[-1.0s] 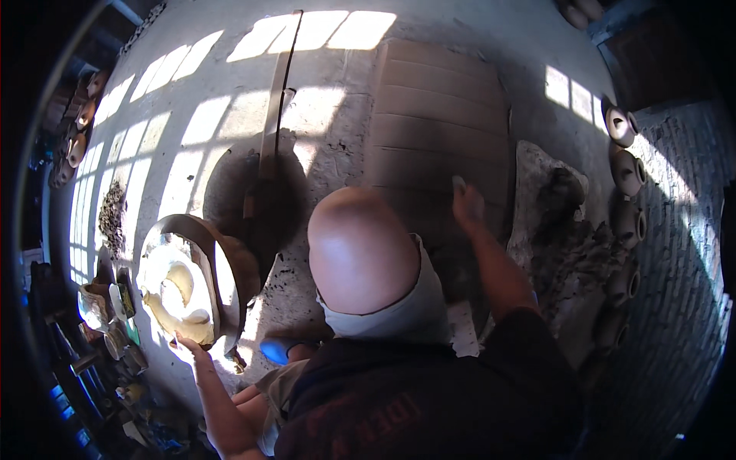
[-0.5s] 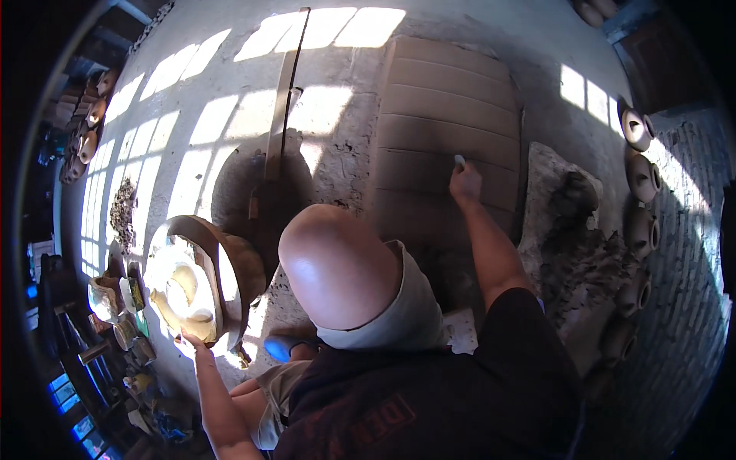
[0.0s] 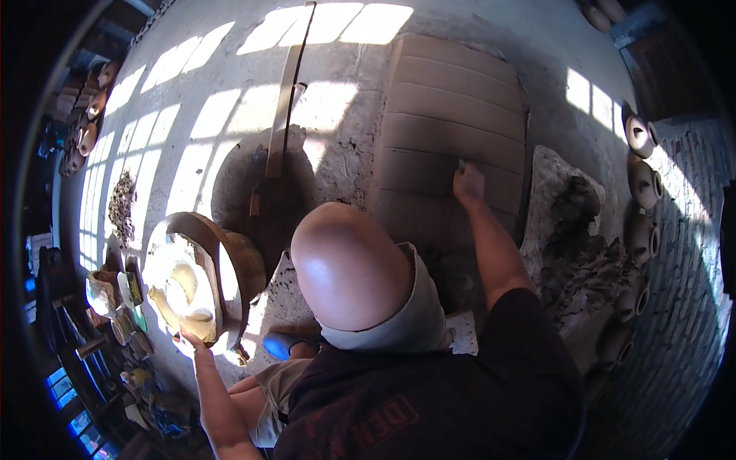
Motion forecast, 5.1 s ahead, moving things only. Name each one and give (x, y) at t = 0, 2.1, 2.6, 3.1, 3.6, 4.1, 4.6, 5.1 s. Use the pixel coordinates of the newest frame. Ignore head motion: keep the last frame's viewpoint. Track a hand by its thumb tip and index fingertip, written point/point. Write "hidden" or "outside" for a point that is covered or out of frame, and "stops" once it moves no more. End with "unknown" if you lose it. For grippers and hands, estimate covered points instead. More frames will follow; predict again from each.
white plaster mold: (184, 287) (194, 276) (179, 292) (169, 289) (169, 289) (169, 289) (169, 289) (156, 311)
brown clay slab: hidden (457, 151) (157, 221) (175, 330) (181, 318) (186, 308) (188, 307) (163, 353)
left hand: (178, 322)/(182, 323) (187, 327)/(192, 322) (166, 326)/(163, 319) (165, 323)/(160, 313) (172, 318)/(164, 307) (173, 318)/(165, 308) (180, 317)/(172, 311) (185, 333)/(172, 343)
right hand: (458, 168)/(462, 171) (465, 140)/(471, 134) (175, 198)/(170, 168) (191, 314)/(186, 306) (201, 295)/(204, 291) (207, 278)/(214, 273) (208, 274)/(216, 262) (173, 345)/(149, 319)

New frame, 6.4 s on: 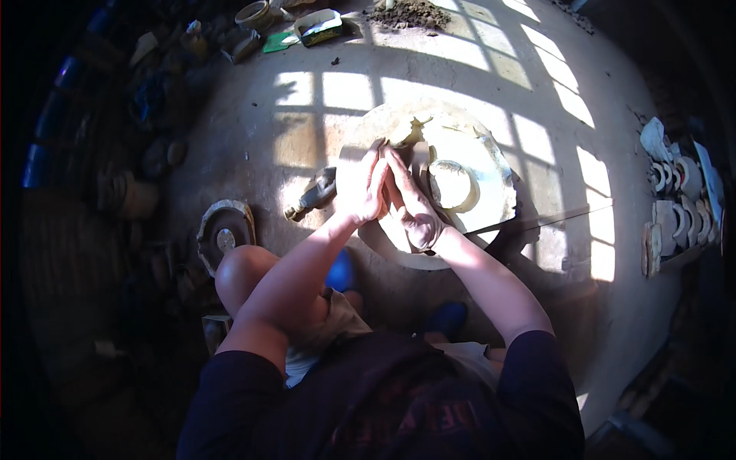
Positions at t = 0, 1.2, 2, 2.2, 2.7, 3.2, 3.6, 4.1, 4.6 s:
white plaster mold: (451, 182) (445, 184) (444, 180) (450, 180) (438, 170) (448, 171) (438, 176) (449, 181) (449, 178)
brown clay slab: (408, 190) (414, 206) (400, 210) (397, 201) (422, 222) (433, 223) (408, 187) (422, 201) (428, 206)
left hand: (384, 165)/(379, 142) (381, 178)/(381, 154) (385, 181)/(378, 158) (387, 182)/(383, 159) (389, 189)/(375, 168) (395, 183)/(386, 164) (377, 174)/(373, 154) (386, 166)/(387, 152) (395, 188)/(383, 166)
right hand: (401, 219)/(389, 153) (448, 233)/(479, 170) (418, 192)/(400, 145) (397, 180)/(404, 130) (404, 173)/(404, 163) (403, 193)/(404, 187) (414, 242)/(406, 210) (442, 223)/(472, 182) (439, 210)/(476, 168)

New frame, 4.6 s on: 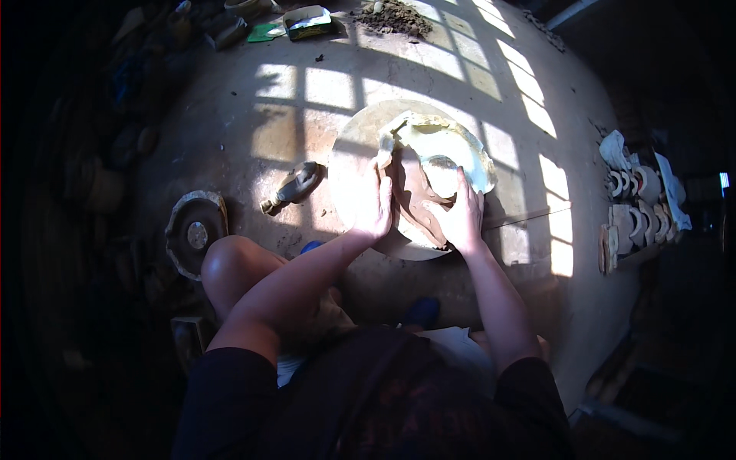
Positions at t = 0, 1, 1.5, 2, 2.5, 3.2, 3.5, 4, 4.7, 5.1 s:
white plaster mold: (437, 176) (428, 167) (425, 164) (426, 169) (428, 173) (430, 173) (434, 170) (431, 167) (431, 176) (433, 180)
left hand: (388, 183)/(375, 162) (414, 210)/(382, 184) (421, 228)/(411, 211) (402, 200)/(387, 186) (386, 185)/(380, 165) (386, 177)/(383, 158) (404, 201)/(383, 176) (415, 212)/(397, 201) (388, 187)/(382, 170) (383, 172)/(383, 157)
right hand: (425, 205)/(461, 168) (417, 176)/(456, 146) (408, 167)/(454, 144) (415, 181)/(454, 151) (419, 194)/(455, 159) (414, 201)/(465, 160) unknown

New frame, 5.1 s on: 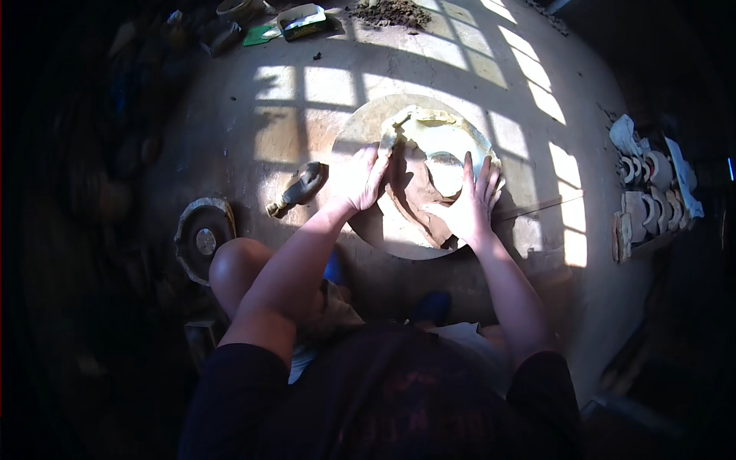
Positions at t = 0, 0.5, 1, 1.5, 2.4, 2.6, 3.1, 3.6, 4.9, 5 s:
white plaster mold: (439, 172) (437, 174) (432, 173) (434, 178) (408, 174) (402, 159) (401, 176) (420, 173) (431, 173) (431, 175)
brown clay slab: (412, 195) (411, 195) (411, 195) (405, 174) (401, 196) stops
left hand: (385, 167)/(384, 152) (381, 155)/(379, 143) (374, 160)/(364, 144) (367, 157)/(366, 147) (367, 146)/(352, 130) (371, 131)/(344, 117) (374, 133)/(355, 124) (378, 144)/(356, 124) (410, 241)/(361, 192) (409, 241)/(361, 190)
right hand: (427, 204)/(473, 155) (433, 206)/(478, 159) (445, 187)/(430, 179) (418, 195)/(402, 208) (565, 277)/(573, 281) (516, 340)/(520, 342) (447, 342)/(450, 341) (527, 310)/(525, 303) (389, 162)/(397, 161) (386, 167)/(394, 169)

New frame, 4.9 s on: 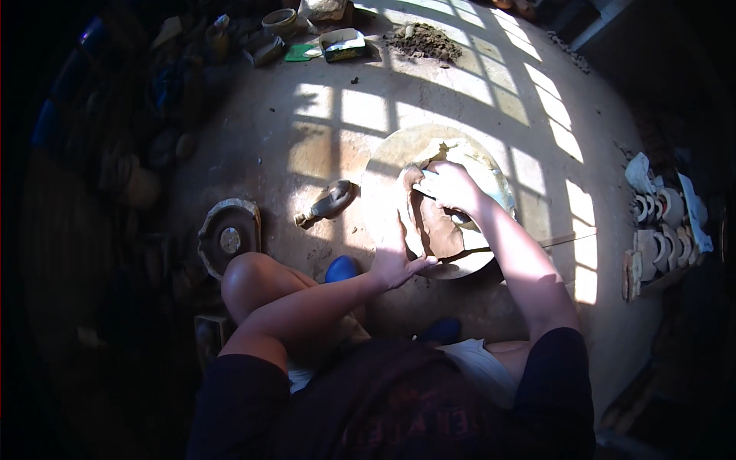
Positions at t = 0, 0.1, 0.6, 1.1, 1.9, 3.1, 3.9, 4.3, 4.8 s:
white plaster mold: (458, 201) (458, 203) (462, 206) (464, 204) (456, 200) (453, 199) (450, 202) (442, 202) (449, 198)
small blue scraper: (423, 184) (422, 186) (440, 257) hidden hidden (422, 168) (400, 226) (414, 166) (409, 197)
handful of clay trimmings: hidden hidden hidden hidden (399, 222) (388, 202) (383, 174) (386, 173) (404, 231)
left hand: (434, 262)/(393, 212) (433, 262)/(393, 211) (428, 253)/(392, 202) (431, 242)/(396, 194) (394, 215)/(395, 194) (402, 198)/(399, 191) (396, 171)/(394, 169) (399, 163)/(399, 167) (396, 215)/(401, 216)
right hand: (422, 186)/(429, 187) (419, 191)/(425, 193) (439, 248)/(436, 247) (409, 192)/(399, 182) (435, 230)/(439, 218) (431, 169)/(422, 160) (412, 225)/(403, 220) (416, 182)/(416, 166) (390, 185)/(393, 181)

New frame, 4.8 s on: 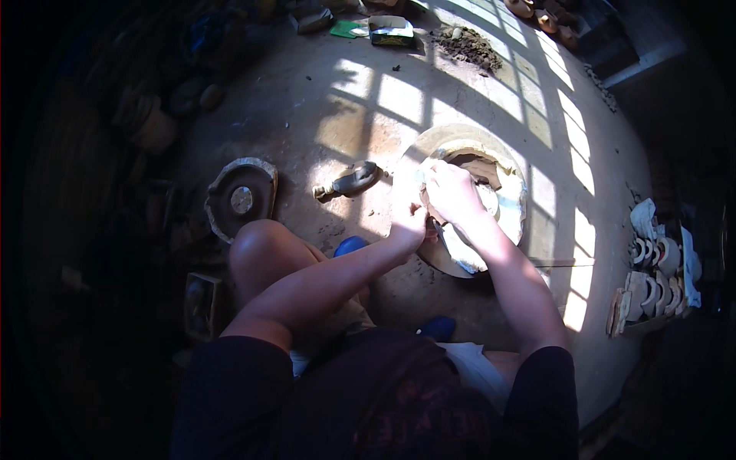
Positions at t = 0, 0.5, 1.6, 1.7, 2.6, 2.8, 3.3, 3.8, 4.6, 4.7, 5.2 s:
round turntable: (460, 201) (460, 201) (460, 201) (460, 201) (460, 201) (460, 201) (460, 201) (460, 201) (474, 201) stops
small blue scraper: (446, 193) (433, 217) (477, 180) (489, 190) (478, 191) (461, 210) (495, 182) (488, 181) (474, 196) (472, 199) hidden
handful of clay trimmings: (428, 224) (421, 220) (405, 179) (408, 179) (402, 184) (437, 216) (410, 191) (405, 183) (415, 151) (446, 183) (513, 297)
left hand: (424, 207)/(427, 209) (421, 211)/(426, 207) (419, 184)/(413, 174) (422, 184)/(417, 174) (420, 192)/(414, 186) (448, 211)/(445, 214) (427, 197)/(414, 185) (421, 189)/(413, 177) (437, 158)/(427, 155) (466, 187)/(459, 180) (511, 300)/(515, 273)
right hand: (429, 177)/(431, 174) (439, 222)/(440, 219) (482, 191)/(486, 188) (484, 192)/(486, 189) (478, 202)/(477, 184) (460, 227)/(463, 208) (494, 187)/(496, 179) (491, 185)/(489, 177) (484, 213)/(480, 195) (491, 218)/(495, 202) (516, 295)/(495, 285)

